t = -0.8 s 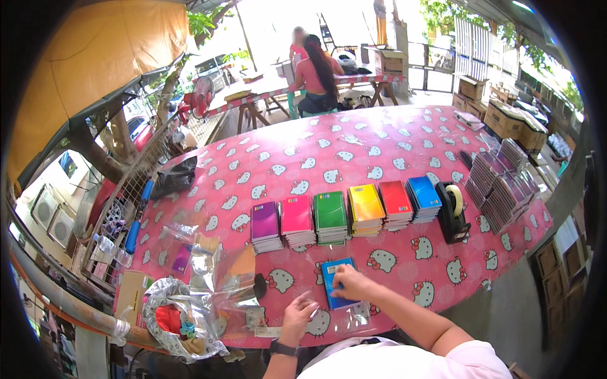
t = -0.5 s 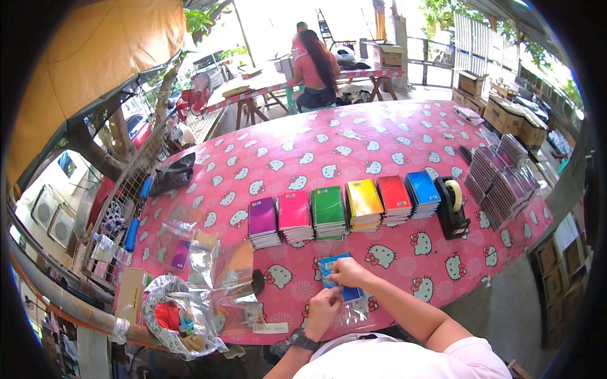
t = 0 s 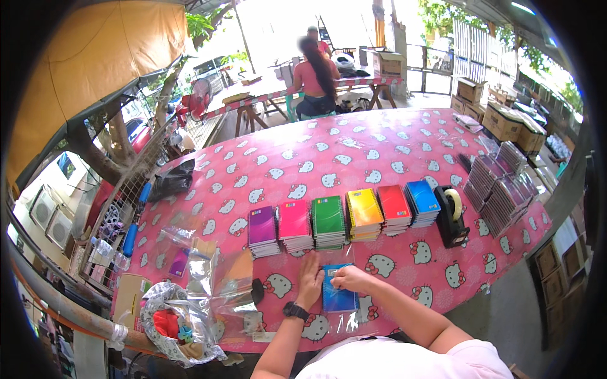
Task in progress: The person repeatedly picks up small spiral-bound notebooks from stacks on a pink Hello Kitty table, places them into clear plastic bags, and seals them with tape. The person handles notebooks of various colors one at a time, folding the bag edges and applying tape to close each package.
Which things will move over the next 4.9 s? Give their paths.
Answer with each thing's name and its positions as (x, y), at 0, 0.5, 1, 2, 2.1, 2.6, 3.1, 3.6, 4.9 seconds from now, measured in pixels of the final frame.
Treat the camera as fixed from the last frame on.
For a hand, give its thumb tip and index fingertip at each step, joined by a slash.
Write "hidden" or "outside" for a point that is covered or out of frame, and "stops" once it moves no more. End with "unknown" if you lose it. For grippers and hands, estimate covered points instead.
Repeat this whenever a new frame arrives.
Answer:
piece of clear tape: hidden hidden hidden (460, 224) (462, 227) (346, 276) hidden hidden hidden
left hand: (320, 275)/(318, 258) (324, 298)/(324, 277) (334, 300)/(335, 277) (335, 301)/(337, 276) (336, 301)/(337, 276) (339, 300)/(342, 274) (321, 303)/(316, 283) (339, 305)/(323, 276) (326, 321)/(340, 290)
right hand: (331, 283)/(335, 286) (342, 307)/(333, 284) (334, 309)/(339, 267) (462, 224)/(466, 219) (464, 225)/(468, 221) (346, 274)/(350, 267) (371, 300)/(367, 289) (347, 302)/(348, 268) (362, 313)/(336, 301)

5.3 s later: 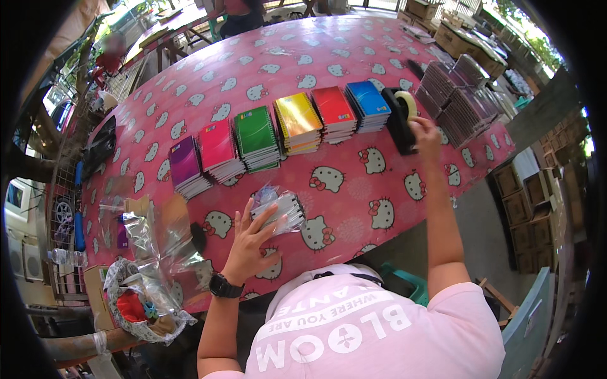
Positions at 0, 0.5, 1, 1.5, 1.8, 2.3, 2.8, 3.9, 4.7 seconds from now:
piece of clear tape: hidden (430, 149) (285, 197) hidden hidden hidden hidden hidden hidden
left hand: (276, 254)/(286, 220) (279, 251)/(289, 218) (279, 257)/(296, 218) (283, 237)/(281, 213) (272, 222)/(262, 197) (273, 200)/(272, 196) (287, 232)/(278, 207) (315, 239)/(288, 214) (301, 239)/(285, 214)
right hand: (412, 121)/(410, 119) (430, 148)/(429, 150) (286, 205)/(298, 205) (300, 234)/(295, 224) (287, 188)/(287, 180) (281, 204)/(278, 198) (296, 239)/(279, 210) (301, 193)/(297, 187) (420, 130)/(420, 131)

